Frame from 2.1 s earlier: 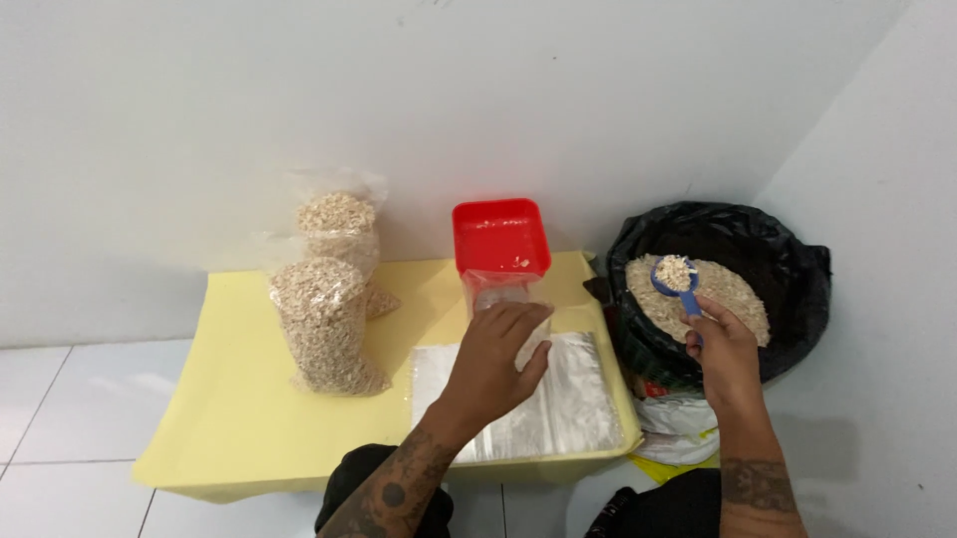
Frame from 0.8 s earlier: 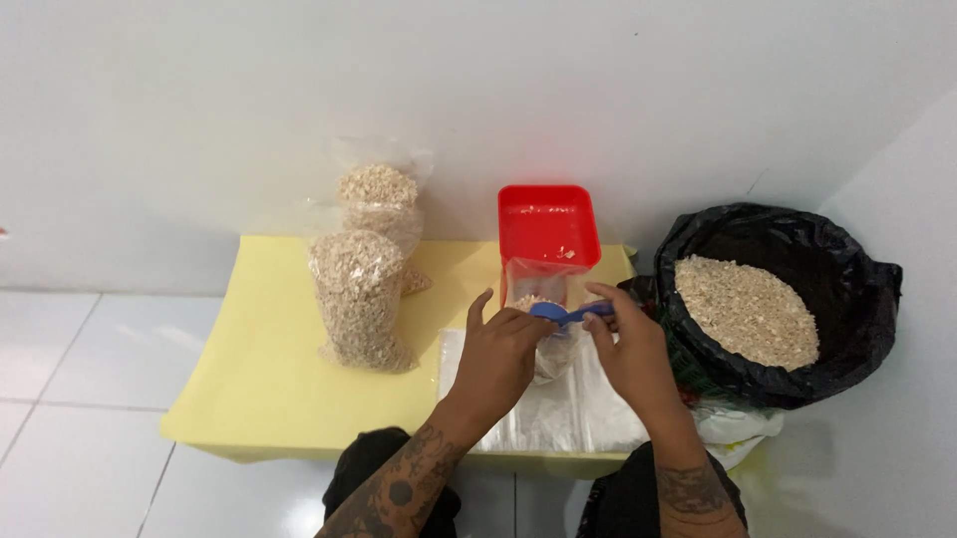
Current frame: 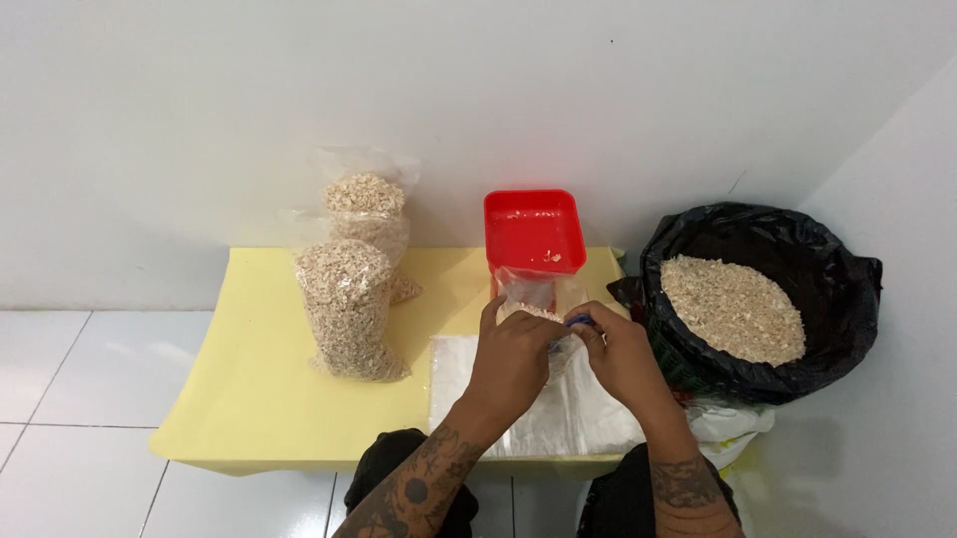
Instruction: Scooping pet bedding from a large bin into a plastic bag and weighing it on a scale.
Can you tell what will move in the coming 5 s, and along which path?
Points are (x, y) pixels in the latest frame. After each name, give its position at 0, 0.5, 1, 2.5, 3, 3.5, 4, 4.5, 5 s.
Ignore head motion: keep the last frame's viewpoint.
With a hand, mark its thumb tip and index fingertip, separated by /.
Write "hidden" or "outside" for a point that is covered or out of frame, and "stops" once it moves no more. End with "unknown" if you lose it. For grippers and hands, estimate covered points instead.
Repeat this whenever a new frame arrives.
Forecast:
blue plastic scoop: (565, 327) (555, 323) (555, 311) (566, 301) (627, 284) (719, 304) (688, 336) (707, 333) (726, 334)
black-lined bin of bedding: (755, 303) (755, 303) (755, 303) (755, 303) (755, 303) (755, 303) (736, 315) (731, 319) (737, 326)
left hand: (544, 339)/(564, 338) (545, 347)/(566, 348) (547, 348)/(570, 348) (548, 351)/(569, 344) (559, 362)/(578, 328) (639, 420)/(662, 363) (657, 417)/(690, 368) (650, 425)/(673, 382) (642, 427)/(665, 388)
right hand: (579, 324)/(564, 320) (587, 324)/(577, 320) (591, 314)/(579, 309) (593, 310)/(580, 300) (696, 303)/(696, 287) (756, 336)/(765, 330) (727, 348)/(734, 343) (730, 343)/(735, 341) (728, 351)/(726, 356)

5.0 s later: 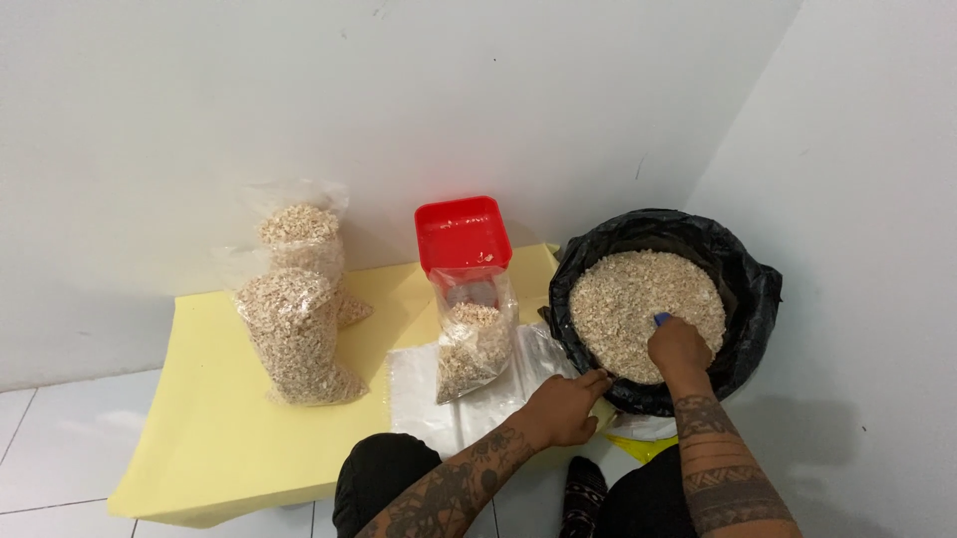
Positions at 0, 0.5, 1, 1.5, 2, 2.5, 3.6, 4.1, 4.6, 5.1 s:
blue plastic scoop: (661, 320) (641, 321) (641, 315) (657, 297) (668, 294) (665, 290) (581, 261) (482, 315) (493, 338) (486, 329)
black-lined bin of bedding: (658, 309) (659, 308) (664, 305) (661, 301) (659, 300) (653, 299) (648, 292) stops
left hand: (589, 420)/(606, 379) (586, 421)/(601, 385) (591, 413)/(609, 378) (593, 412)/(611, 368) (594, 412)/(612, 366) (593, 410)/(610, 364) (507, 358)/(517, 315) (446, 384)/(464, 341) (465, 374)/(485, 367) (458, 373)/(481, 365)
right hand: (664, 336)/(665, 341) (649, 331)/(653, 347) (672, 322)/(659, 325) (687, 316)/(680, 303) (685, 316)/(691, 300) (683, 313)/(690, 298) (606, 294)/(602, 272) (523, 329)/(508, 317) (529, 347)/(519, 339) (520, 344)/(518, 327)

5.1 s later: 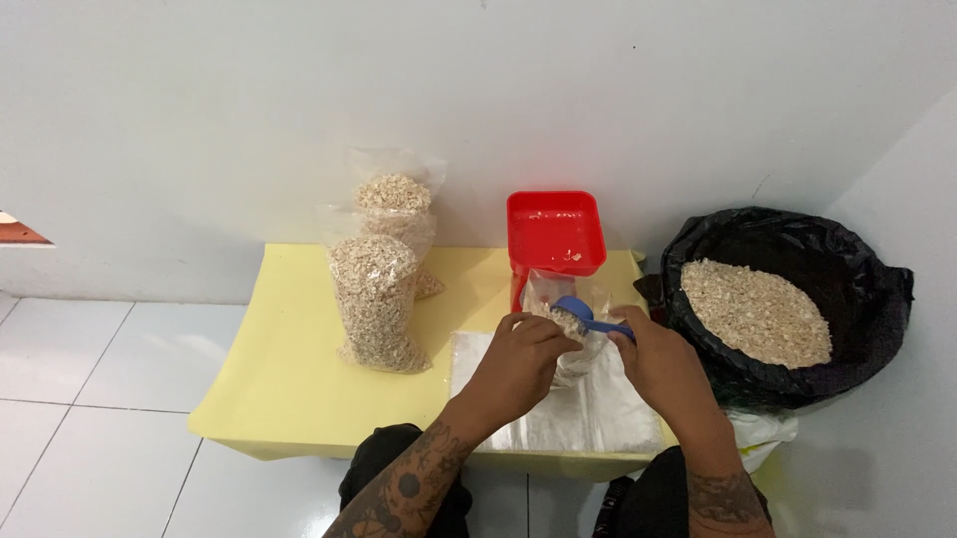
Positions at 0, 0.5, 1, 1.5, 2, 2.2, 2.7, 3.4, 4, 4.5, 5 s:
blue plastic scoop: (580, 314) (565, 315) (560, 323) (563, 321) (559, 321) (567, 317) (553, 323) (576, 282) (720, 257) (810, 304) (786, 284)
left hand: (551, 354)/(576, 351) (551, 356)/(574, 351) (560, 362)/(571, 349) (564, 364)/(569, 358) (563, 364)/(566, 361) (562, 363)/(564, 360) (558, 356)/(561, 354) (545, 330)/(549, 296) (653, 340)/(661, 306) (675, 375)/(682, 311) (674, 389)/(704, 336)
right hand: (616, 336)/(613, 318) (605, 337)/(591, 324) (594, 329)/(585, 324) (596, 328)/(586, 325) (604, 330)/(582, 323) (602, 326)/(585, 321) (598, 333)/(573, 320) (628, 299)/(625, 288) (744, 309)/(735, 291) (800, 343)/(811, 337) (798, 325)/(786, 315)

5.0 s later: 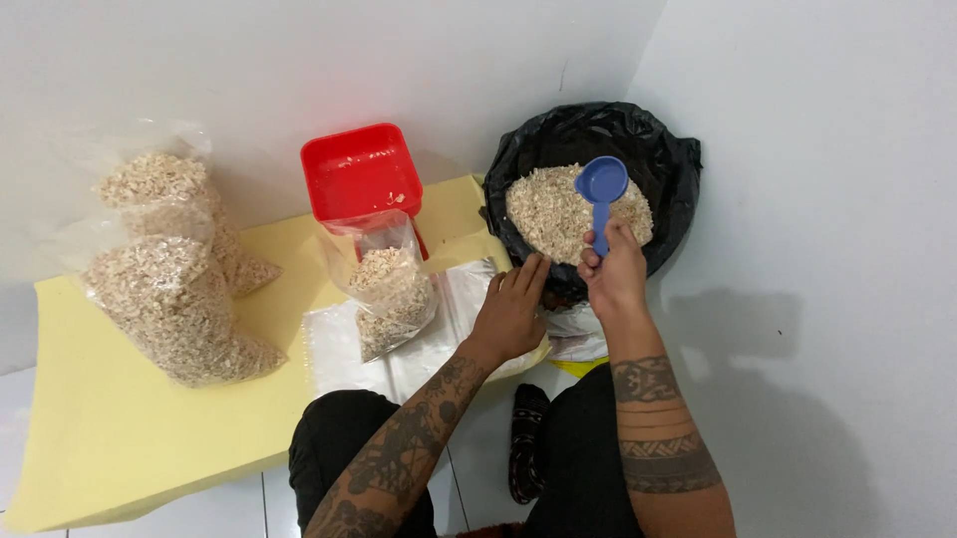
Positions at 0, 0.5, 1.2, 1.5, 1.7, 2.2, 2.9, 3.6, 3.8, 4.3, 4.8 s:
blue plastic scoop: (601, 188) (567, 210) (563, 236) (566, 233) (575, 216) (591, 206) (583, 208) (567, 221) (568, 215) (512, 198) (388, 255)
black-lined bin of bedding: (591, 202) (586, 225) (582, 235) (581, 236) (584, 235) (587, 233) (586, 230) (590, 220) (591, 220) (580, 214) (580, 214)
left hand: (536, 317)/(549, 259) (517, 332)/(531, 299) (515, 336)/(528, 305) (516, 338)/(528, 305) (520, 342)/(530, 310) (521, 337)/(531, 305) (521, 334)/(533, 300) (524, 328)/(533, 285) (518, 337)/(528, 287) (392, 319)/(384, 275) (366, 326)/(383, 296)
right hand: (619, 224)/(608, 218) (574, 231)/(575, 224) (570, 254)/(573, 243) (576, 252)/(580, 242) (596, 238)/(594, 224) (614, 229)/(616, 218) (602, 231)/(603, 220) (582, 244)/(588, 233) (586, 239)/(589, 229) (534, 231)/(536, 215) (421, 278)/(419, 260)

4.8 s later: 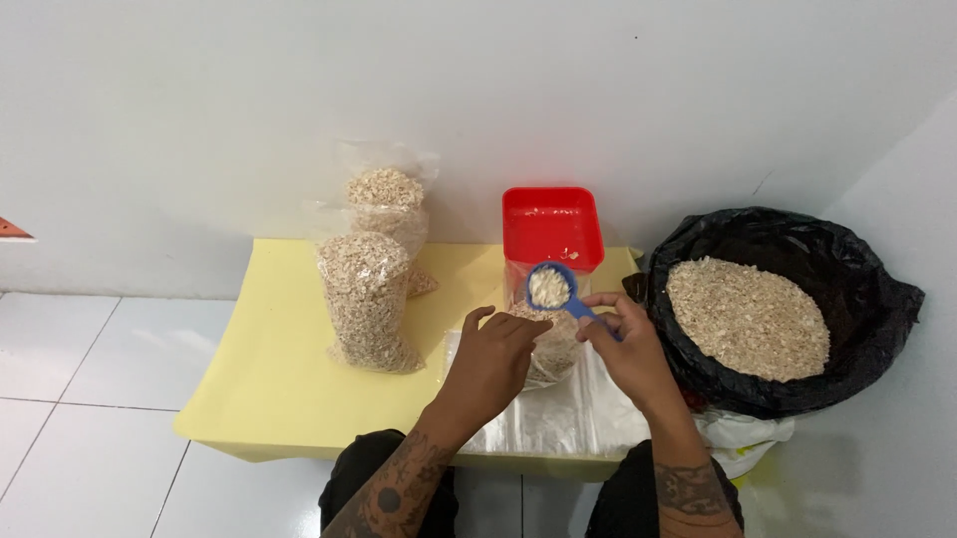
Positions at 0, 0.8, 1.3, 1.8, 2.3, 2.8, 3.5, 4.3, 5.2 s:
blue plastic scoop: (558, 291) (559, 316) (545, 305) (546, 314) (544, 323) (558, 321) (549, 318) (574, 294) (751, 276)
partly filled clear plastic bag: (547, 333) (555, 332) (551, 331) (546, 335) (548, 339) (545, 343) (546, 343) (545, 333) (535, 318)
left hand: (527, 349)/(550, 328) (557, 348)/(578, 347) (555, 356)/(571, 336) (538, 326)/(531, 331) (526, 343)/(527, 322) (523, 329)/(528, 325) (538, 351)/(532, 344) (539, 336)/(536, 316) (647, 367)/(654, 346)
right hand: (583, 322)/(583, 305) (581, 331)/(578, 314) (576, 321)/(563, 315) (570, 323)/(559, 316) (567, 331)/(556, 325) (582, 320)/(575, 318) (573, 323)/(567, 319) (639, 304)/(629, 293) (760, 335)/(770, 314)

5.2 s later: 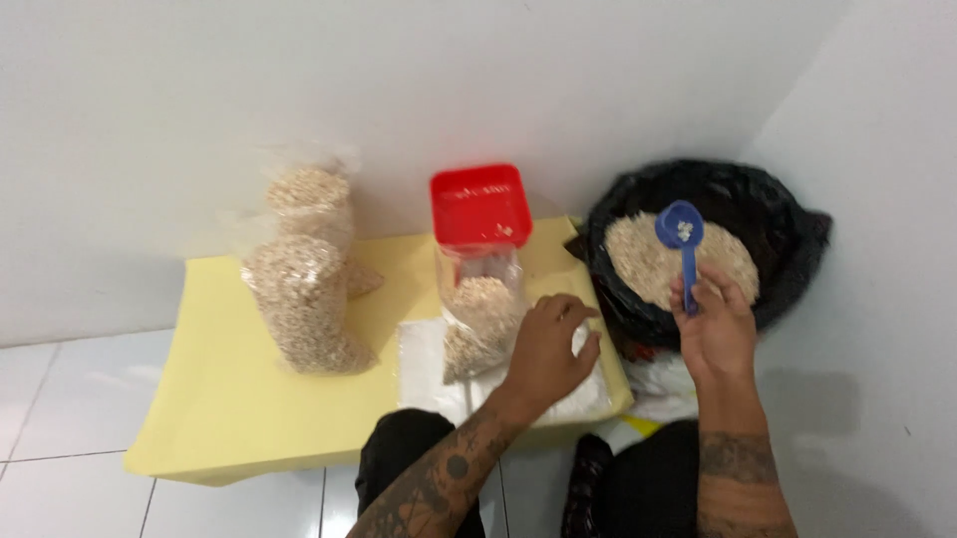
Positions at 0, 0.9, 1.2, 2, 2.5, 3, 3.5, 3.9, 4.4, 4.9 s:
blue plastic scoop: (682, 235) (711, 266) (727, 267) (661, 289) (676, 287) (704, 276) (707, 273) (702, 280) (681, 276) (700, 259)
black-lined bin of bedding: (703, 254) (703, 254) (700, 269) (703, 282) (701, 280) (703, 279) (704, 278) (706, 284) (703, 275) (712, 269)
left hand: (593, 336)/(597, 315) (628, 359)/(645, 309) (621, 357)/(632, 334) (625, 371)/(628, 361) (626, 372)/(634, 353) (629, 372)/(637, 351) (630, 375)/(639, 351) (633, 378)/(642, 356) (628, 377)/(649, 337) (578, 332)/(591, 309)
right hand: (697, 289)/(704, 268) (702, 298)/(716, 284) (710, 303)/(727, 288) (670, 322)/(671, 313) (685, 301)/(679, 306) (721, 295)/(720, 287) (716, 294)/(728, 282) (709, 298)/(724, 289) (699, 299)/(718, 288) (716, 290)/(719, 275)

